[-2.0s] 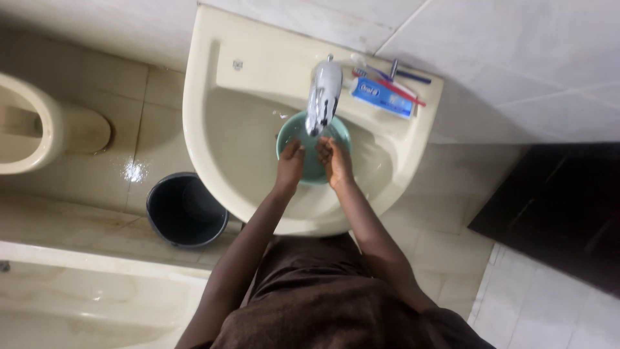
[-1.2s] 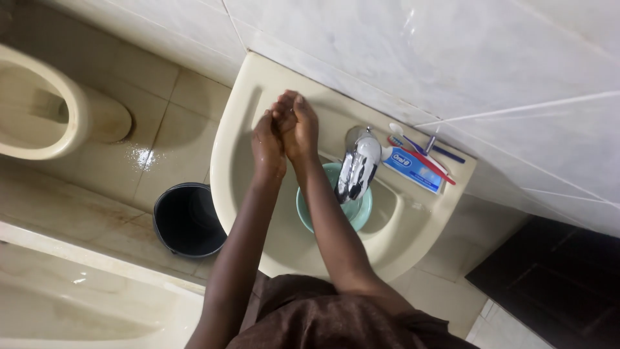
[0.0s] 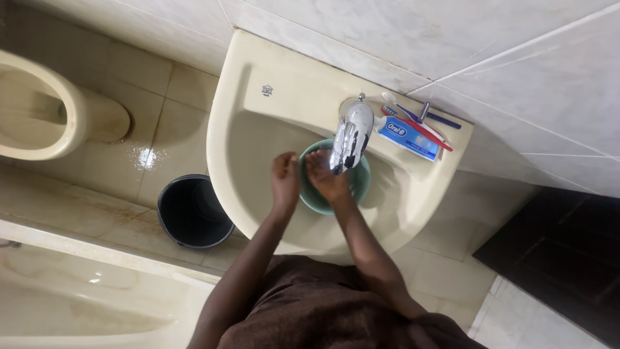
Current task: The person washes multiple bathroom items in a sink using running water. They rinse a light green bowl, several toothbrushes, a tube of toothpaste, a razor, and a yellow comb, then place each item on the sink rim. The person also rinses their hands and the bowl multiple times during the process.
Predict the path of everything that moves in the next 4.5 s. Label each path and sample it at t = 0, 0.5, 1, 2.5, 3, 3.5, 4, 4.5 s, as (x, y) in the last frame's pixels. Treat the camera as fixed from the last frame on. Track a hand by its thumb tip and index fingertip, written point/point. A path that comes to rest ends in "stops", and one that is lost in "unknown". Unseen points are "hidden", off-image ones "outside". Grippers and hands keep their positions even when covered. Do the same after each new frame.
left hand: (294, 158)/(297, 157) (262, 85)/(274, 85) (309, 102)/(294, 73) (263, 133)/(276, 136) (254, 86)/(254, 79) (250, 94)/(250, 86) (296, 153)/(301, 150) (303, 158)/(319, 157)
right hand: (332, 154)/(324, 156) (291, 68)/(278, 65) (293, 131)/(298, 108) (299, 128)/(291, 138) (283, 83)/(281, 64) (256, 91)/(263, 74) (308, 157)/(305, 150) (335, 157)/(324, 157)

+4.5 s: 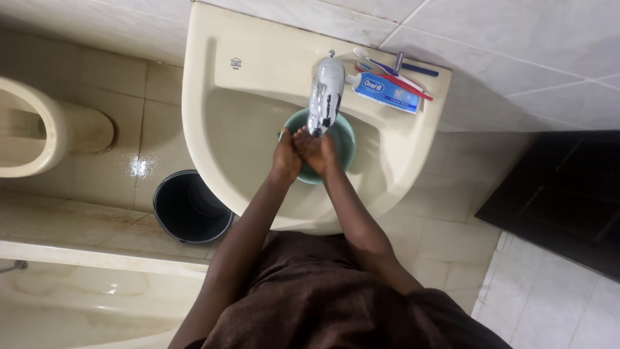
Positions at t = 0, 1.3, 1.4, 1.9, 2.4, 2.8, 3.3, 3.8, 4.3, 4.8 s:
green and white toothbrush: hidden hidden hidden hidden hidden (292, 339) (292, 339) (292, 339) (281, 316) (287, 323)
left hand: (285, 131)/(301, 129) (260, 86)/(240, 66) (267, 97)/(247, 76) (282, 158)/(275, 144) (280, 171)/(278, 160) (316, 205)/(309, 194) (346, 280)/(334, 271) (325, 332)/(318, 328) (294, 308)/(292, 303) (298, 323)/(296, 317)
right hand: (317, 127)/(306, 128) (237, 86)/(245, 50) (251, 94)/(256, 59) (285, 166)/(283, 145) (283, 175)/(282, 169) (318, 207)/(316, 201) (349, 280)/(342, 277) (326, 330)/(322, 333) (295, 309)/(289, 306) (302, 323)/(299, 319)

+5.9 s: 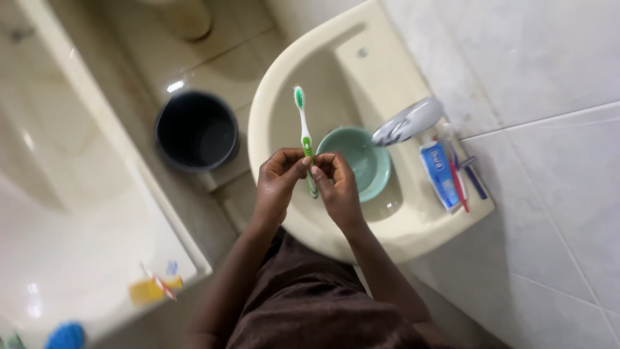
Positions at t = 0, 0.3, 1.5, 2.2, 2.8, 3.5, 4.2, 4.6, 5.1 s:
green and white toothbrush: (306, 142) (331, 85) (368, 51) (360, 64) stops
red-orange and white toothbrush: (159, 282) (159, 282) (159, 282) (159, 282) (159, 282) (159, 282) (157, 293) (173, 296) (238, 216)
left hand: (307, 158)/(309, 154) (329, 98)/(331, 98) (360, 64)/(363, 58) (300, 168)/(305, 168) (208, 324)/(214, 316) (161, 289)/(165, 289) (179, 306)/(182, 302) (202, 328)/(205, 319) (249, 245)/(255, 237)
right hand: (313, 167)/(314, 162) (332, 106)/(334, 100) (358, 57)/(368, 45) (314, 180)/(310, 171) (212, 333)/(209, 330) (160, 294)/(155, 290) (181, 303)/(175, 301) (186, 323)/(190, 310) (261, 254)/(260, 241)

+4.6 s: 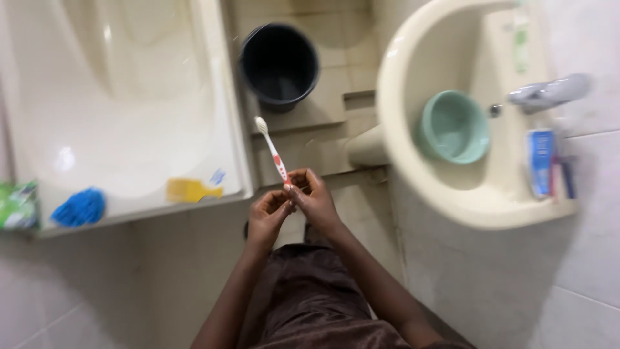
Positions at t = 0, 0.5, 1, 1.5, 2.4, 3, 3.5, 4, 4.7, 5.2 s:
red-orange and white toothbrush: (277, 160) (401, 94) (478, 11) (486, 9) stops
yellow wide-tooth comb: (191, 190) (191, 190) (191, 190) (191, 190) (191, 190) (191, 190) (191, 190) (171, 159) (185, 165) (264, 126)
left hand: (291, 199)/(292, 195) (414, 119)/(409, 120) (488, 25)/(480, 34) (490, 5)/(486, 4) outside (398, 87)/(400, 84) (247, 150)/(249, 146) (184, 169)/(182, 169) (177, 168)/(182, 167) (254, 132)/(258, 127)
right hand: (287, 185)/(288, 179) (422, 131)/(419, 123) (495, 26)/(507, 19) (498, 19)/(506, 14) outside (407, 91)/(412, 75) (256, 154)/(252, 144) (184, 167)/(176, 161) (183, 179)/(176, 159) (262, 157)/(264, 126)

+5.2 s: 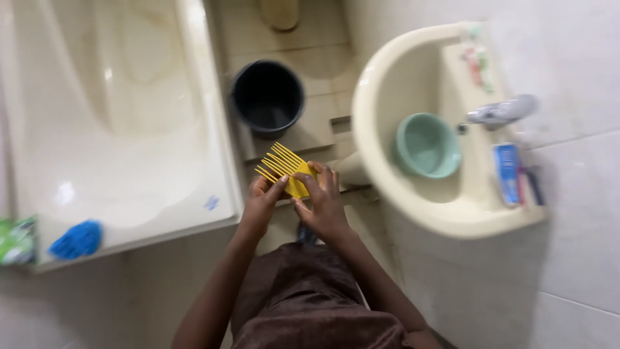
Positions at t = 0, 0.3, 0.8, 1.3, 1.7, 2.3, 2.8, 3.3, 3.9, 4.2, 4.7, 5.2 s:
yellow wide-tooth comb: (292, 174) (375, 142) (443, 74) (453, 44) (459, 60) stops
left hand: (286, 180)/(287, 175) (373, 145)/(363, 133) (427, 83)/(433, 51) (439, 44)/(457, 31) (430, 64)/(442, 58) (439, 99)/(441, 94) (451, 96)/(443, 91) (443, 75)/(444, 86) (437, 56)/(439, 88) (443, 47)/(449, 79) (418, 76)/(421, 86) (405, 68)/(409, 75)
right hand: (294, 202)/(296, 176) (381, 173)/(394, 145) (435, 93)/(458, 68) (450, 51)/(460, 37) (433, 72)/(450, 59) (424, 129)/(419, 124) (449, 127)/(447, 120) (463, 113)/(459, 105) (424, 143)/(419, 142) (421, 145)/(416, 143) (439, 96)/(436, 92) (445, 119)/(443, 118)

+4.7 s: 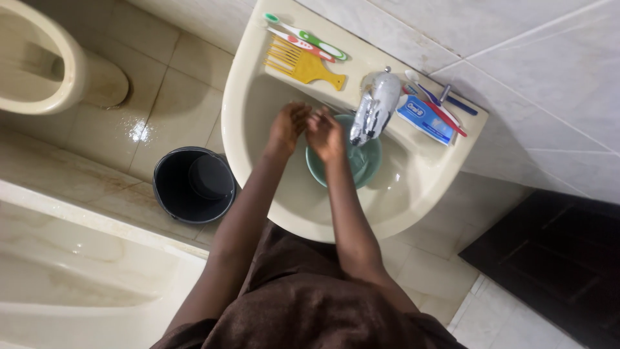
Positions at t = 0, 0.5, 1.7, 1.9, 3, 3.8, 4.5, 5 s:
light green plastic bowl: (344, 152) (344, 152) (341, 159) (343, 161) (350, 159) (355, 163) (370, 168) (347, 142)
left hand: (290, 104)/(301, 105) (274, 110)/(283, 110) (315, 170)/(316, 168) (315, 170)/(315, 169) (323, 168)/(324, 169) (325, 173)/(325, 172) (338, 175)/(341, 176) (320, 159)/(323, 157)
right hand: (324, 113)/(319, 115) (350, 131)/(347, 125) (345, 147)/(342, 147) (356, 143)/(345, 143) (368, 143)/(361, 142) (422, 141)/(412, 137) (362, 141)/(356, 151) (350, 159)/(345, 149)

